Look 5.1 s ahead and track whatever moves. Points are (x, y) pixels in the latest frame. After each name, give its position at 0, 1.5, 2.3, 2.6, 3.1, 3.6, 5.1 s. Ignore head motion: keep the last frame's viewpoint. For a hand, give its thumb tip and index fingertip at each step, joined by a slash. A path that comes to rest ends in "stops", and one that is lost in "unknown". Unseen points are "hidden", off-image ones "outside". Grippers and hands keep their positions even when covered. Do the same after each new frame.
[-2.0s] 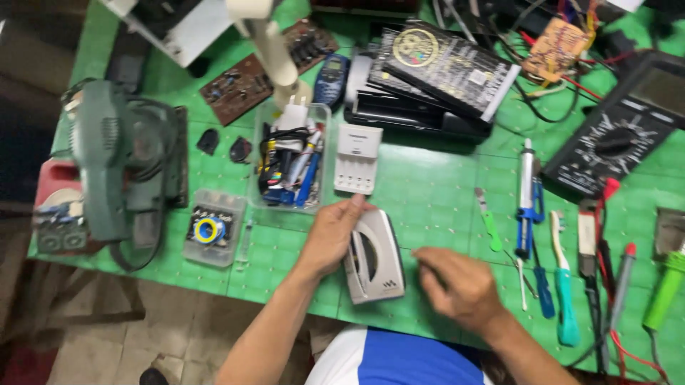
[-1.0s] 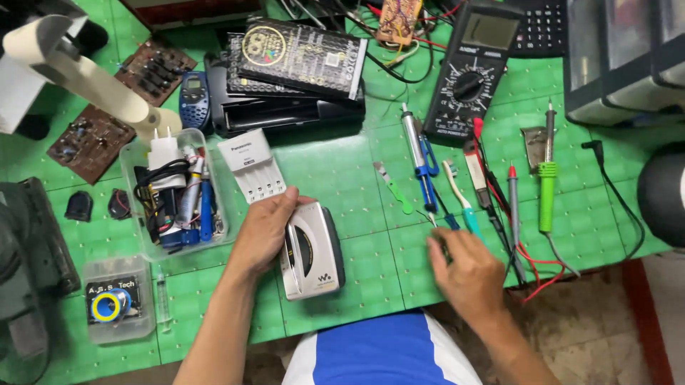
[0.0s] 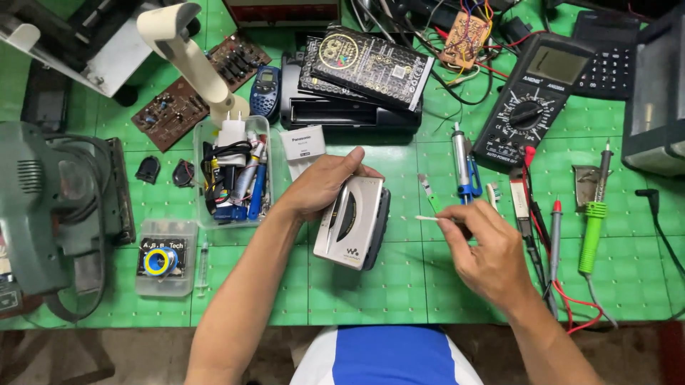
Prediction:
white cotton swab: (433, 219) (390, 197) (393, 191) (387, 199) (400, 176) (413, 187) (390, 188)
left hand: (361, 150)/(367, 187) (368, 140)/(370, 186) (368, 149)/(365, 190) (357, 142)/(361, 186) (334, 140)/(350, 181) (329, 138)/(350, 177) (327, 135)/(351, 174)
right hand: (440, 219)/(437, 217) (400, 188)/(397, 189) (394, 192)/(393, 196) (391, 195)/(395, 201) (407, 186)/(400, 181) (413, 201)/(399, 191) (377, 191)/(377, 192)

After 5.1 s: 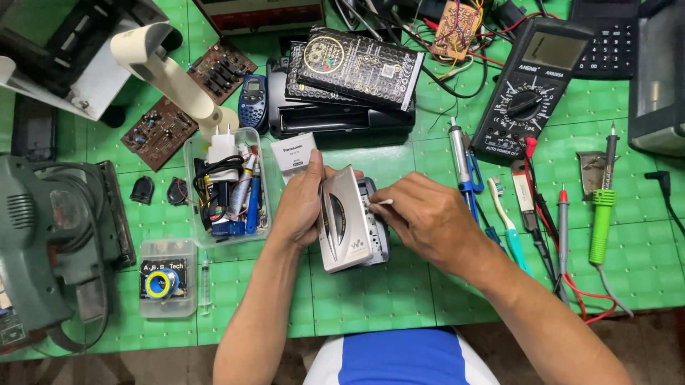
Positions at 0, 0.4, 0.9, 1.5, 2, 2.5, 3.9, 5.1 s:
white cotton swab: (382, 202) (391, 191) (384, 189) (374, 196) (366, 196) (364, 198) (361, 202) (366, 184)
left hand: (317, 146)/(345, 183) (312, 144)/(341, 183) (314, 144)/(340, 182) (313, 144)/(343, 183) (309, 144)/(339, 181) (314, 145)/(341, 183) (311, 146)/(339, 181) (301, 145)/(331, 179)
right hand: (372, 201)/(371, 202) (378, 189)/(372, 189) (373, 187)/(371, 189) (370, 194)/(385, 203) (375, 193)/(378, 201) (373, 196)/(382, 206) (372, 194)/(375, 201) (362, 184)/(368, 188)

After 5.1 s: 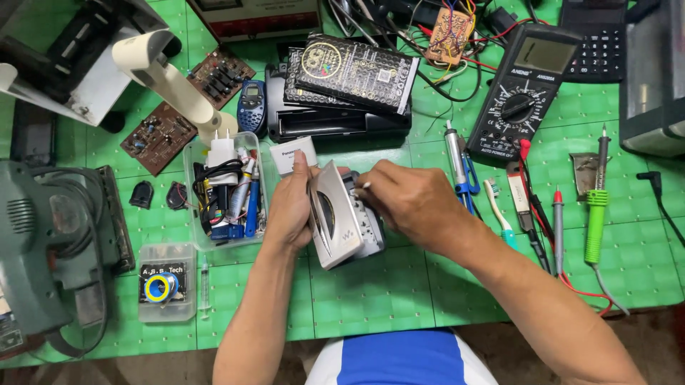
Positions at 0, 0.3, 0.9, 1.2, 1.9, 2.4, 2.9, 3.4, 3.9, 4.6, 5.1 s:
white cotton swab: (365, 186) (363, 178) (360, 179) (359, 181) (354, 183) (351, 185) (354, 187) (358, 184) (363, 180) (362, 176) (363, 190)
left hand: (300, 148)/(330, 181) (310, 154)/(337, 188) (314, 154)/(341, 189) (311, 155)/(339, 188) (303, 150)/(331, 182) stops

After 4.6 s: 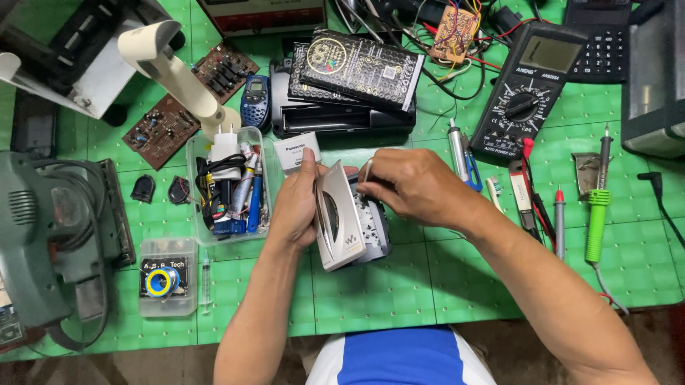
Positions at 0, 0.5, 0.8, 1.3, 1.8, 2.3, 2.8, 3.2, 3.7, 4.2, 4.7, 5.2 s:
white cotton swab: (367, 172) (366, 186) (361, 186) (362, 178) (361, 183) (364, 175) (362, 202) (366, 199) (355, 185) (353, 176) (379, 154) (440, 204)
right hand: (357, 185)/(370, 187) (359, 185)/(371, 186) (359, 186)/(365, 189) (360, 180)/(361, 182) (355, 190)/(359, 190) (362, 175)/(365, 178) (362, 208)/(368, 206) (358, 212)/(361, 212) (366, 183)/(378, 189) (348, 182)/(351, 179) (374, 158)/(377, 161) (446, 198)/(462, 203)

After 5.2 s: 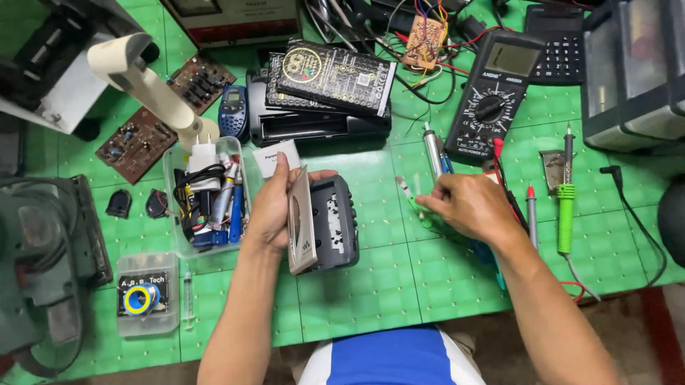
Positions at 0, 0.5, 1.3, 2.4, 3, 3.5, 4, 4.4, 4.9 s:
silver Sony Walkman cassette player: (321, 221) (323, 225) (338, 231) (344, 238) (339, 232) (334, 224) stops
white cotton swab: (417, 205) (397, 196) stops
white and teal toothbrush: (499, 278) (499, 278) (430, 229) (386, 212) (385, 198) (375, 212) (378, 209) (380, 208) (381, 220)
left hand: (281, 155)/(315, 187) (282, 156)/(306, 188) (305, 159)/(325, 198) (319, 165)/(347, 201) (303, 163)/(321, 198) (287, 163)/(314, 195) (289, 166)/(316, 198) (289, 169)/(317, 197) (294, 170)/(322, 202)
right hand: (424, 199)/(440, 203) (499, 229)/(501, 221) (451, 242)/(431, 223) (438, 214)/(436, 217) (437, 205)/(431, 203) (431, 221)/(408, 214) (434, 216)/(408, 211) (422, 211)/(404, 202) (419, 225)/(401, 217)

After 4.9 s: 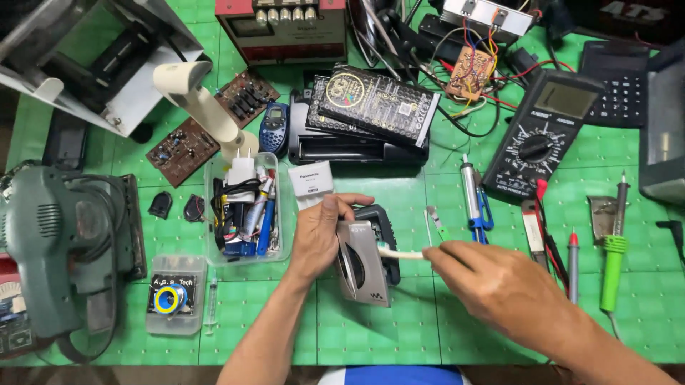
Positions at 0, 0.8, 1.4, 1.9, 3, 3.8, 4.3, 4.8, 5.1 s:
silver Sony Walkman cassette player: (367, 255) (365, 249) (365, 248) (365, 249) (359, 237) (363, 235) (343, 221) (348, 222) (354, 235)
white and teal toothbrush: (412, 256) (408, 245) (407, 241) (407, 248) (400, 248) (397, 237) (459, 267) (418, 264) (400, 265)
left hand: (329, 195)/(353, 227) (324, 197)/(349, 225) (320, 196)/(346, 223) (321, 196)/(347, 222) (300, 194)/(333, 214) (307, 196)/(338, 215) (271, 179)/(305, 198) (272, 192)/(312, 209) (281, 192)/(319, 215)
right hand: (451, 265)/(432, 254) (456, 260)/(426, 242) (450, 258)/(425, 239) (453, 263)/(423, 245) (418, 266)/(414, 247) (415, 254)/(407, 237) (470, 279)/(466, 261) (434, 281)/(427, 264) (429, 282)/(411, 264)

